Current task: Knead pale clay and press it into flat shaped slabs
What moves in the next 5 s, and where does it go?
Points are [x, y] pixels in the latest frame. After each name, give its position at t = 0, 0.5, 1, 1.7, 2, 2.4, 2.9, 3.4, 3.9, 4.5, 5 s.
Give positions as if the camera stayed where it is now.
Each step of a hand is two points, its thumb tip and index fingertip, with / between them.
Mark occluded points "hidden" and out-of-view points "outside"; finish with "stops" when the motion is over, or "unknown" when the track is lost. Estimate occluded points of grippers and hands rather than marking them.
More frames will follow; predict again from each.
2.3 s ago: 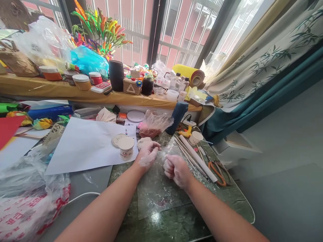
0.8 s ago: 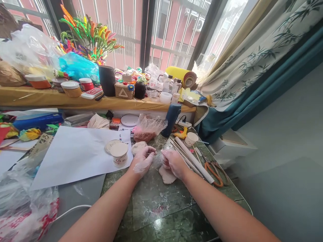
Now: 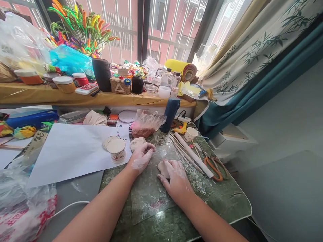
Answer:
pale clay slab: [165, 169] [163, 169] [165, 177] [184, 191] [194, 189] [197, 190] [198, 173] [163, 154] [167, 153] [164, 151] [160, 156]
left hand: [153, 150]/[155, 150] [153, 152]/[155, 151] [153, 153]/[155, 153] [153, 153]/[155, 154] [154, 153]/[156, 154] [154, 153]/[155, 154] [154, 153]/[156, 154] [156, 155]/[155, 150] [155, 155]/[155, 148] [150, 148]/[151, 145] [159, 157]/[160, 153]
right hand: [161, 175]/[161, 161] [158, 175]/[157, 163] [161, 181]/[159, 175] [185, 198]/[176, 190] [193, 196]/[185, 184] [199, 199]/[190, 179] [199, 170]/[195, 164] [168, 153]/[168, 144] [165, 154]/[165, 152] [163, 155]/[162, 155] [159, 161]/[161, 151]

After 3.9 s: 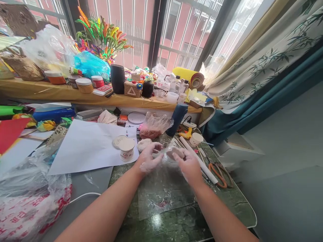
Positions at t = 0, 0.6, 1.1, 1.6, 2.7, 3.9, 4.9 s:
pale clay slab: [175, 154] [171, 152] [166, 157] [168, 155] [166, 158] [168, 157] [169, 150]
left hand: [163, 156]/[162, 148] [158, 148]/[159, 145] [167, 157]/[167, 154] [161, 146]/[162, 145] [162, 149]/[163, 149] [163, 150]/[164, 149] [170, 158]/[167, 149]
right hand: [173, 155]/[172, 154] [170, 156]/[169, 156] [166, 162]/[168, 153] [171, 159]/[169, 153] [166, 161]/[165, 163] [169, 159]/[169, 160] [174, 154]/[171, 148]

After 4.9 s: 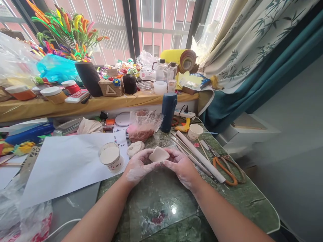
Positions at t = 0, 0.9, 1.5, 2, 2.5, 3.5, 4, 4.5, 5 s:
pale clay slab: [159, 155] [158, 156] [172, 154] [160, 160] [162, 160] [162, 158] [160, 162] stops
left hand: [161, 165]/[159, 153] [162, 168]/[160, 158] [153, 156]/[154, 148] [152, 153]/[154, 152] [160, 161]/[158, 152] [149, 150]/[152, 150] [158, 162]/[159, 156] [146, 151]/[148, 149] [147, 152]/[151, 151]
right hand: [163, 161]/[162, 151] [166, 158]/[166, 152] [169, 159]/[171, 152] [163, 164]/[163, 163] [163, 162]/[164, 147] [163, 164]/[160, 158] [161, 166]/[160, 153] [163, 165]/[160, 163] [160, 166]/[157, 165]

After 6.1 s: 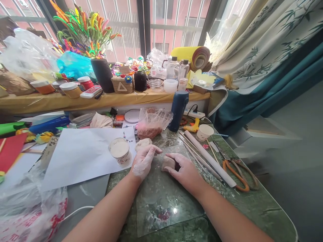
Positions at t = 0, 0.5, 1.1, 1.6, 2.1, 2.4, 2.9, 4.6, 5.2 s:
pale clay slab: [169, 164] [169, 162] [180, 150] [174, 154] [164, 163] [171, 158] [168, 160] [149, 189] [151, 188]
left hand: [156, 148]/[161, 153] [153, 147]/[160, 154] [157, 148]/[161, 154] [157, 147]/[160, 155] [158, 148]/[161, 156] [157, 148]/[160, 155] [157, 148]/[161, 155] [134, 142]/[147, 142] [141, 142]/[149, 143]
right hand: [167, 168]/[165, 158] [169, 164]/[167, 157] [177, 153]/[178, 149] [170, 159]/[173, 161] [167, 166]/[165, 155] [173, 161]/[171, 157] [170, 166]/[168, 163] [140, 160]/[152, 173] [136, 179]/[151, 192]

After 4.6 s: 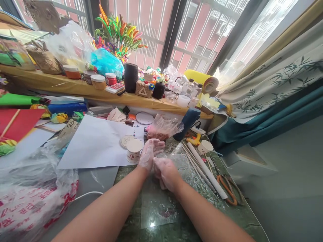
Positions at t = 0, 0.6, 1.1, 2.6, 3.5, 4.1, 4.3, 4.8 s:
pale clay slab: [162, 182] [164, 182] [165, 182] [164, 182] [195, 211] [215, 209] [220, 212] [226, 160]
left hand: [152, 139]/[159, 142] [158, 141]/[162, 144] [163, 142]/[165, 147] [167, 146]/[168, 151] [171, 154]/[171, 158] [172, 152]/[172, 158] [173, 153]/[172, 159] [171, 151]/[172, 156]
right hand: [157, 156]/[163, 170] [155, 170]/[163, 186] [169, 162]/[175, 177] [157, 195]/[157, 172] [195, 226]/[184, 199] [212, 226]/[209, 194] [215, 224]/[210, 191] [232, 173]/[232, 170]

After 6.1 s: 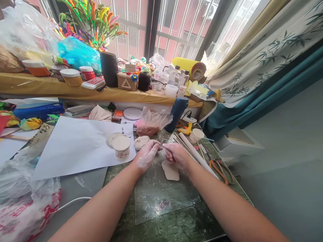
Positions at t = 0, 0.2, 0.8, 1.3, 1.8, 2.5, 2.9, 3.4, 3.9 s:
pale clay slab: [171, 171] [171, 171] [168, 170] [174, 192] [200, 208] [208, 184] [209, 178] [171, 158] hidden
right hand: [163, 143]/[172, 155] [164, 141]/[172, 155] [166, 180]/[165, 162] [178, 205]/[164, 188] [200, 217]/[190, 214] [212, 186]/[206, 178] [208, 171]/[206, 165] [174, 153]/[173, 145] [153, 160]/[156, 145]

